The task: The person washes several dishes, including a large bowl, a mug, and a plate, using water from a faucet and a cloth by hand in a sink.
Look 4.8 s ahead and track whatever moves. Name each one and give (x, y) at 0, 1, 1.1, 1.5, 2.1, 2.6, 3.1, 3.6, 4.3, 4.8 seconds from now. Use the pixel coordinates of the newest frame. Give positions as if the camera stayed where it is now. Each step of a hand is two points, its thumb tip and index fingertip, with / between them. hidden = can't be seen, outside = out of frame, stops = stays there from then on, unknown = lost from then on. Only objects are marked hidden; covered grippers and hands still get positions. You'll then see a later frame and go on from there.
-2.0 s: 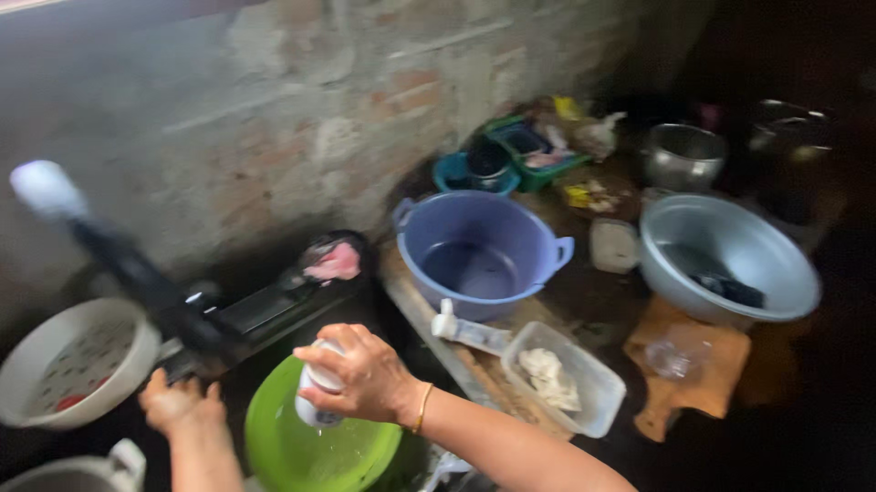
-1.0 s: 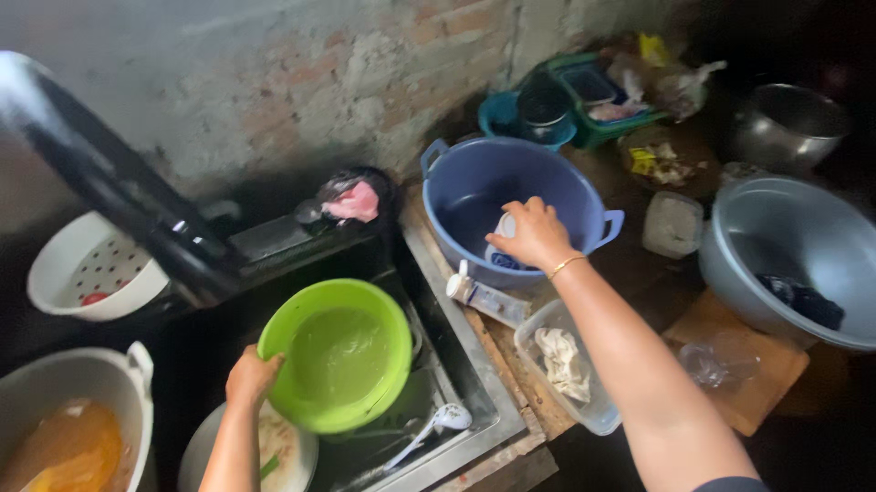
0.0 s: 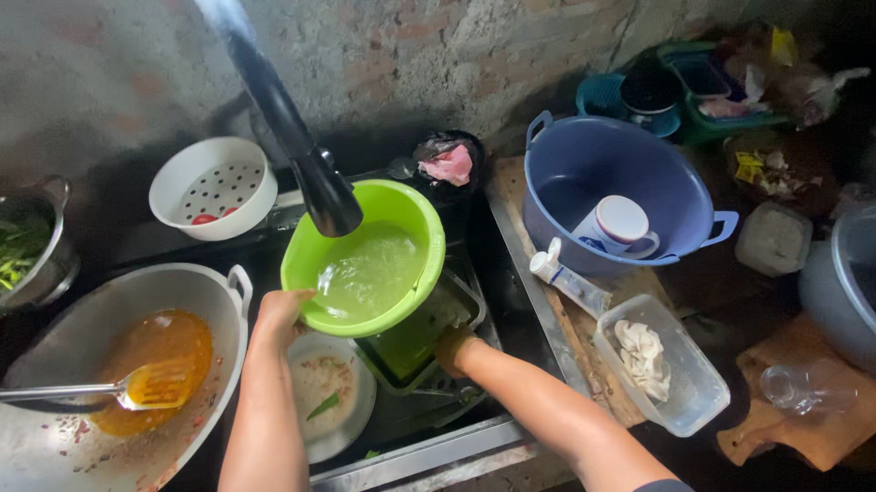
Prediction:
green plastic bowl: (363, 257) (400, 295) (407, 296) (405, 303) (407, 294) stops
rectangular metal tray: (420, 335) (448, 387) (449, 390) (436, 393) (453, 388) stops
clear drinking glass: (803, 388) (803, 388) (803, 388) (803, 388) (790, 386) (770, 390) (810, 354) (482, 297) (436, 292) (446, 308)
white dishcloth: (642, 358) (642, 358) (642, 358) (642, 358) (642, 358) (637, 333) (627, 331) (448, 289) (391, 296) (405, 315)
left hand: (311, 290)/(314, 294) (352, 303)/(350, 311) (361, 301)/(360, 314) (361, 296)/(345, 288) (542, 333)/(539, 324) (662, 379)/(663, 349) (628, 324)/(639, 302) (464, 320)/(445, 293) (421, 290)/(427, 288) (435, 323)/(429, 318)
right hand: (462, 368)/(451, 356) (473, 416)/(459, 423) (472, 417)/(455, 419) (466, 380)/(443, 368) (801, 385)/(817, 377) (781, 400)/(810, 393) (867, 373)/(864, 359) (471, 274)/(462, 254) (423, 273)/(410, 277) (428, 274)/(416, 288)

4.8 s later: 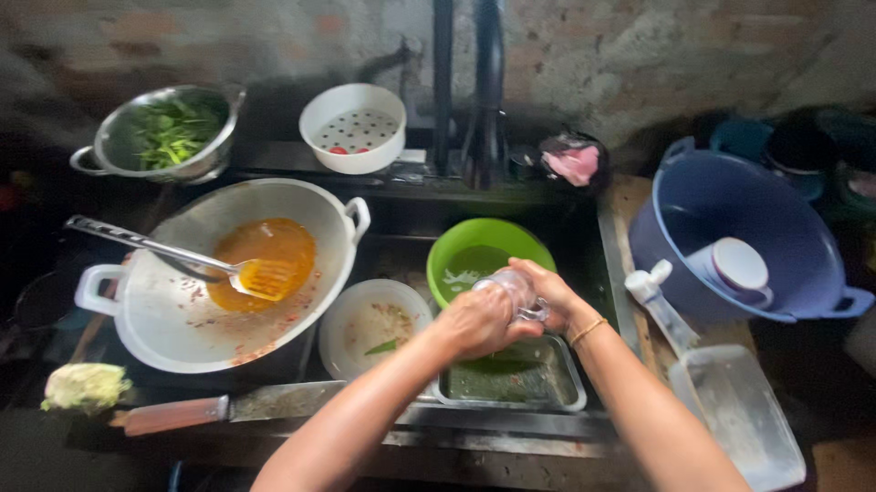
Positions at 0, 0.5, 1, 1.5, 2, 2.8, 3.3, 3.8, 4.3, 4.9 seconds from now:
clear drinking glass: (517, 297) (513, 299) (511, 289) (509, 281) (503, 313) (517, 336) (535, 331) (502, 279) (488, 233) (456, 247)
white dishcloth: (493, 287) (489, 265) (505, 264) (491, 272) (503, 309) (587, 289) (737, 393) stops
left hand: (524, 301)/(515, 296) (509, 258)/(506, 263) (523, 256)/(512, 263) (490, 239)/(497, 242) (535, 267)/(531, 275) (599, 239)/(580, 269) (707, 315)/(705, 308) (402, 215)/(383, 188) (418, 221)/(394, 191) (447, 226)/(459, 228)
right hand: (518, 257)/(502, 267) (522, 296)/(503, 260) (539, 273)/(520, 251) (541, 278)/(516, 276) (516, 311)/(507, 310) (511, 344)/(507, 337) (536, 349)/(527, 336) (506, 283)/(497, 278) (511, 222)/(488, 224) (485, 226)/(475, 225)

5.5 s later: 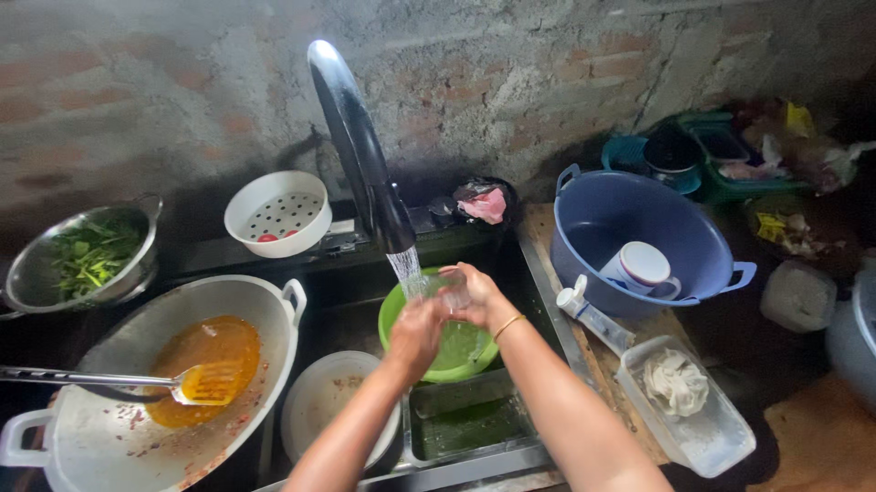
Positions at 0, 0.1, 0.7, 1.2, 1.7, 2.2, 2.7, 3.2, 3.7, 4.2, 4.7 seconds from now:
clear drinking glass: (441, 292) (436, 288) (453, 283) (440, 288) (426, 292) (447, 310) (441, 291) (446, 294) (450, 297) (454, 300) (444, 309)
left hand: (436, 295)/(450, 304) (425, 285)/(445, 294) (453, 276)/(432, 261) (423, 292)/(433, 294) (408, 277)/(423, 285) (432, 279)/(449, 283) (442, 286)/(448, 291) (416, 288)/(427, 290) (432, 277)/(443, 274) (458, 331)/(466, 317) (470, 344)/(467, 309)
right hand: (456, 266)/(440, 276) (453, 268)/(441, 274) (464, 275)/(443, 277) (405, 317)/(407, 280) (420, 315)/(421, 305) (454, 267)/(447, 268) (455, 270)/(442, 272) (406, 293)/(423, 290) (446, 259)/(437, 262) (458, 265)/(446, 275) (457, 275)/(442, 292)

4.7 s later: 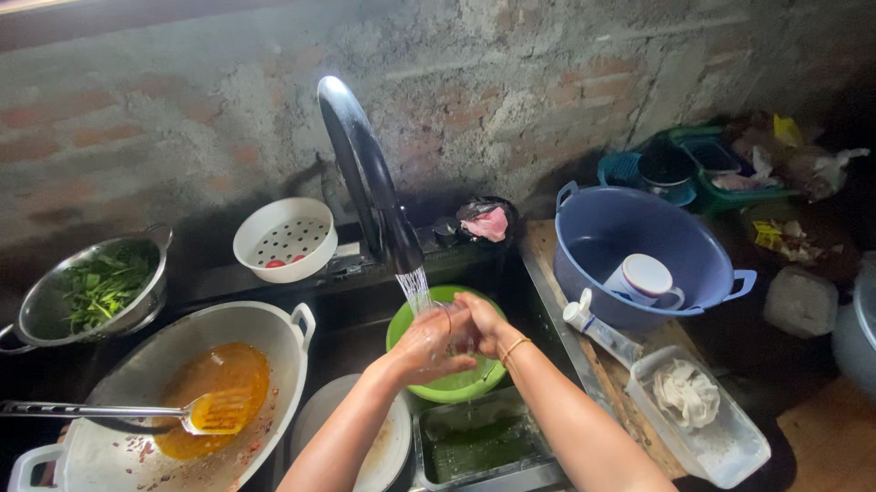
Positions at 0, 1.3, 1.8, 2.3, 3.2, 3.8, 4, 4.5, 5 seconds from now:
clear drinking glass: (446, 328) (457, 329) (440, 317) (445, 323) (445, 297) (444, 320) (441, 318) (434, 313) (439, 306)
left hand: (474, 361)/(470, 327) (467, 359)/(472, 352) (423, 299)/(439, 314) (450, 316)/(454, 331) (426, 279)/(444, 296) (463, 352)/(452, 335) (452, 349)/(446, 332) (446, 345)/(442, 336) (402, 290)/(421, 302)
right hand: (458, 293)/(444, 311) (464, 297)/(450, 309) (443, 308)/(443, 307) (457, 291)/(448, 302) (458, 289)/(448, 288) (462, 299)/(447, 308) (449, 303)/(433, 313) (451, 305)/(427, 316) (423, 311)/(452, 282)

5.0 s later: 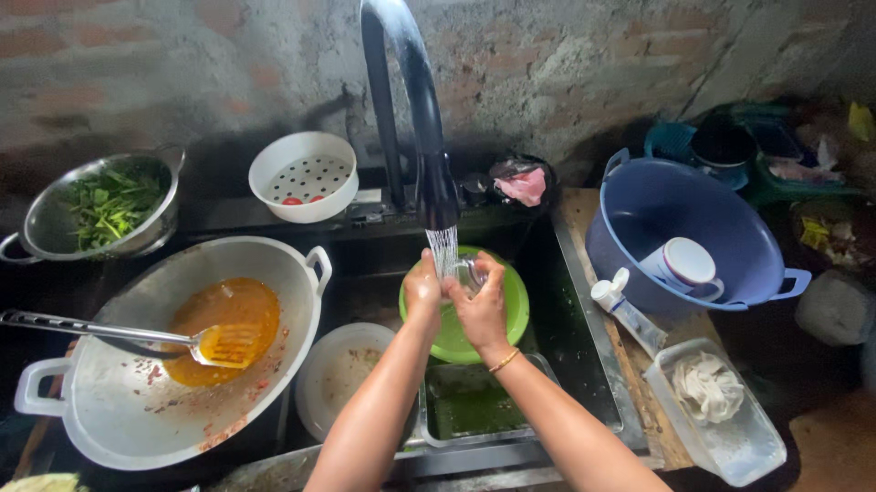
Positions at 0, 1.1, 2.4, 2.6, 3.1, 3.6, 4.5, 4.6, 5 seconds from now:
clear drinking glass: (465, 273) (506, 248) (642, 246) stops
white dishcloth: (706, 387) (706, 387) (707, 361) (667, 356) (556, 340) (401, 404) (392, 417) (394, 415) (401, 421)
left hand: (425, 252)/(443, 266) (391, 240)/(386, 235) (727, 410)/(718, 380) (735, 383)/(733, 367) (554, 344)/(563, 316) (396, 417)/(397, 382) (388, 433)/(384, 395) (389, 433)/(386, 395) (396, 438)/(394, 396)
right hand: (450, 277)/(483, 251) (490, 286)/(497, 246) (681, 268)/(681, 229) (704, 300)/(697, 256) (629, 307)/(611, 263) (383, 346)/(379, 334) (390, 352)/(394, 332) (387, 349)/(391, 335) (393, 352)/(391, 340)

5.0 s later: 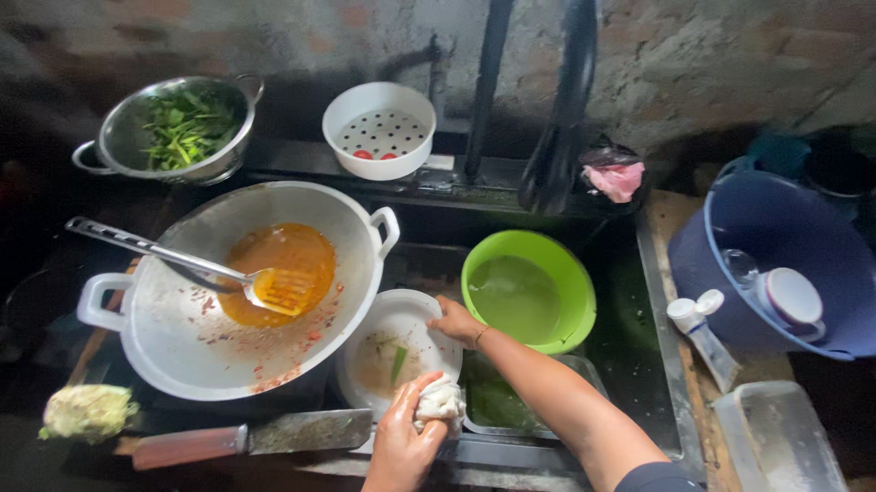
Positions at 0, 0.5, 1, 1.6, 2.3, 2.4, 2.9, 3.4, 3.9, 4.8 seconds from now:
white dishcloth: (439, 402) (456, 410) (468, 418) (499, 293) (537, 322) (582, 338) (577, 341) (573, 344) (568, 347) hidden
white deep plate: (400, 351) (405, 350) (448, 290) (508, 252) (548, 288) (543, 278) (539, 298) (552, 312) (546, 298) (541, 307)
left hand: (436, 420)/(438, 376) (447, 425)/(451, 377) (456, 438)/(462, 386) (470, 310)/(476, 266) (510, 324)/(526, 317) (538, 337)/(554, 321) (547, 377)/(547, 337) (525, 355)/(534, 314) (540, 353)/(558, 333) (549, 268)/(553, 247)
right hand: (427, 325)/(425, 313) (438, 322)/(437, 308) (483, 268)/(486, 251) (548, 246)/(545, 230) (592, 298)/(577, 288) (565, 306)/(553, 292) (576, 322)/(565, 306) (622, 312)/(585, 299) (605, 302)/(583, 290) (610, 286)/(583, 307)

